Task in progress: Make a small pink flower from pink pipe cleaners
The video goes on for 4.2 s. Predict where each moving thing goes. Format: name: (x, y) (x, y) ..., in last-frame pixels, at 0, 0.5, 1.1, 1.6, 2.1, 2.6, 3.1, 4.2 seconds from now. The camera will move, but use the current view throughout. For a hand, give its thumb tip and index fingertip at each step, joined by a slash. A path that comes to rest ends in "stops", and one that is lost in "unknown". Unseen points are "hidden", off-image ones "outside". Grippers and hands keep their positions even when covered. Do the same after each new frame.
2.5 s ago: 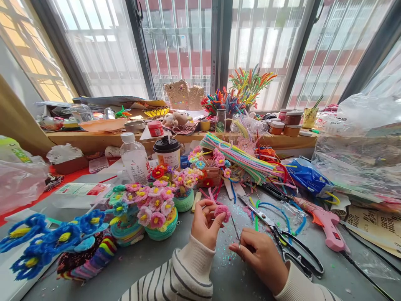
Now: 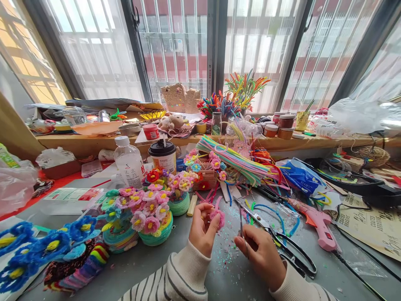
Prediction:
small silver scissors: (241, 231) (235, 240) (235, 240) (234, 238) (235, 239) (234, 239) (235, 235) (236, 234)
right hand: (233, 237)/(246, 251) (226, 251)/(236, 256) (226, 250)/(243, 262) (226, 249)/(245, 262) (226, 251)/(242, 259) (225, 251)/(245, 261) (227, 244)/(243, 257) (228, 245)/(242, 256)

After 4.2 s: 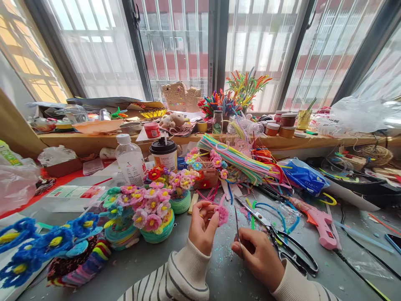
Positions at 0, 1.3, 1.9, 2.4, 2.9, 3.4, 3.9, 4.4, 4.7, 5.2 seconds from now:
pink pipe cleaner flower: (221, 215) (217, 216) (214, 212) (214, 211) (222, 213) (232, 222) (231, 221) (231, 222) (214, 210) (213, 211)
small silver scissors: (237, 232) (236, 235) (241, 229) (233, 234) (229, 231) (230, 234) (230, 234) (230, 234) (230, 234) (235, 229)
left hand: (218, 213)/(210, 206) (216, 211)/(208, 205) (217, 210)/(205, 202) (214, 208)/(200, 201) (220, 212)/(206, 204) (229, 222)/(218, 209) (233, 225)/(227, 212) (235, 226)/(233, 222) (218, 210)/(214, 208) (219, 213)/(216, 209)
right hand: (230, 243)/(243, 254) (227, 244)/(245, 259) (232, 231)/(238, 242) (238, 241)/(237, 240) (236, 236)/(234, 234) (237, 229)/(236, 239) (237, 230)/(234, 237) (238, 230)/(236, 234) (237, 230)/(238, 231) (245, 235)/(244, 237)

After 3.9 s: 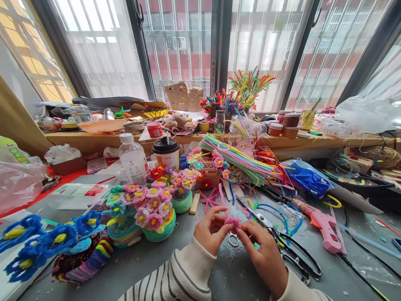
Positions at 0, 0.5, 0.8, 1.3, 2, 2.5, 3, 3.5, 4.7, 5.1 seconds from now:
pink pipe cleaner flower: (232, 222) (233, 223) (216, 211) (215, 211) (217, 211) (218, 212) (219, 211) (216, 211) (216, 212) (215, 214)
small silver scissors: (231, 235) (231, 235) (231, 235) (237, 230) (241, 238) (241, 225) stops
left hand: (234, 226)/(229, 213) (237, 227)/(235, 223) (219, 211)/(216, 208) (221, 214)/(218, 209) (222, 213)/(217, 205) (222, 214)/(219, 206) (223, 213)/(220, 208) (223, 214)/(219, 208) (223, 211)/(219, 210) (222, 211)/(221, 211)
right hand: (238, 231)/(235, 239) (239, 231)/(238, 236) (238, 231)/(239, 232) (247, 237)/(245, 238) (257, 246)/(250, 246) (244, 232)/(246, 237) (241, 230)/(245, 234) (238, 228)/(247, 239) (240, 234)/(246, 230) (236, 233)/(247, 236)

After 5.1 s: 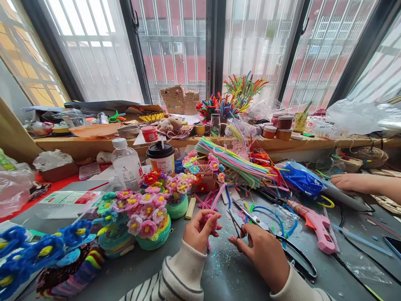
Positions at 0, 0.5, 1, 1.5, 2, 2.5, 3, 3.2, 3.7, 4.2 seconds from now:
pink pipe cleaner flower: (210, 219) (213, 218) (219, 220) (220, 220) (219, 219) (218, 218) (217, 216) (216, 217) (211, 216) (210, 215)
small silver scissors: (238, 227) (241, 228) (237, 234) (233, 239) (234, 235) (232, 239) (231, 240) (231, 240) (239, 231) (251, 218)
left hand: (217, 216)/(216, 215) (219, 218)/(217, 210) (224, 222)/(221, 212) (224, 221)/(217, 217) (222, 220)/(216, 218) (219, 219)/(216, 214) (218, 216)/(216, 212) (218, 216)/(215, 212) (215, 215)/(208, 211) (213, 218)/(216, 213)
right hand: (232, 238)/(243, 240) (236, 233)/(244, 245) (228, 246)/(239, 249) (224, 251)/(237, 253) (226, 244)/(241, 256) (224, 254)/(239, 261) (226, 252)/(243, 265) (225, 250)/(240, 265) (231, 235)/(245, 251) (248, 224)/(258, 241)

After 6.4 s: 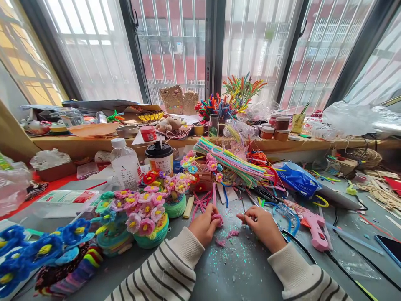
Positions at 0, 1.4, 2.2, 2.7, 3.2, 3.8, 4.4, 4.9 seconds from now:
pink pipe cleaner flower: (216, 219) (225, 228) stops
small silver scissors: (244, 207) (238, 214) stops
left hand: (219, 220)/(220, 219) (228, 227)/(226, 222) (227, 229)/(224, 223) (227, 228)/(223, 224) (227, 227)/(223, 223) (227, 227)/(222, 222) (226, 226)/(215, 212) (227, 227)/(213, 209)
right hand: (239, 214)/(244, 225) (230, 227)/(226, 232) (234, 233)/(228, 230) (234, 233)/(229, 233) (234, 232)/(229, 233) (233, 231)/(229, 233) (235, 231)/(226, 223) (233, 234)/(226, 228)

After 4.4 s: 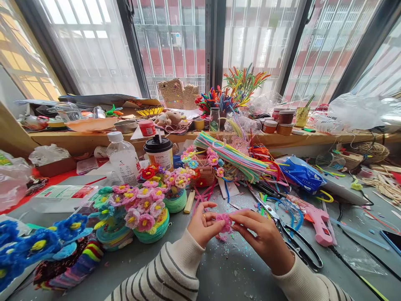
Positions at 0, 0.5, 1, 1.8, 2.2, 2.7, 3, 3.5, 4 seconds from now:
right hand: (237, 226)/(228, 219) (234, 229)/(228, 224) (234, 228)/(229, 229) (231, 229)/(230, 229) (232, 230)/(229, 229) (233, 229)/(231, 232) (232, 230)/(231, 231) (235, 232)/(230, 228) (235, 231)/(229, 227)

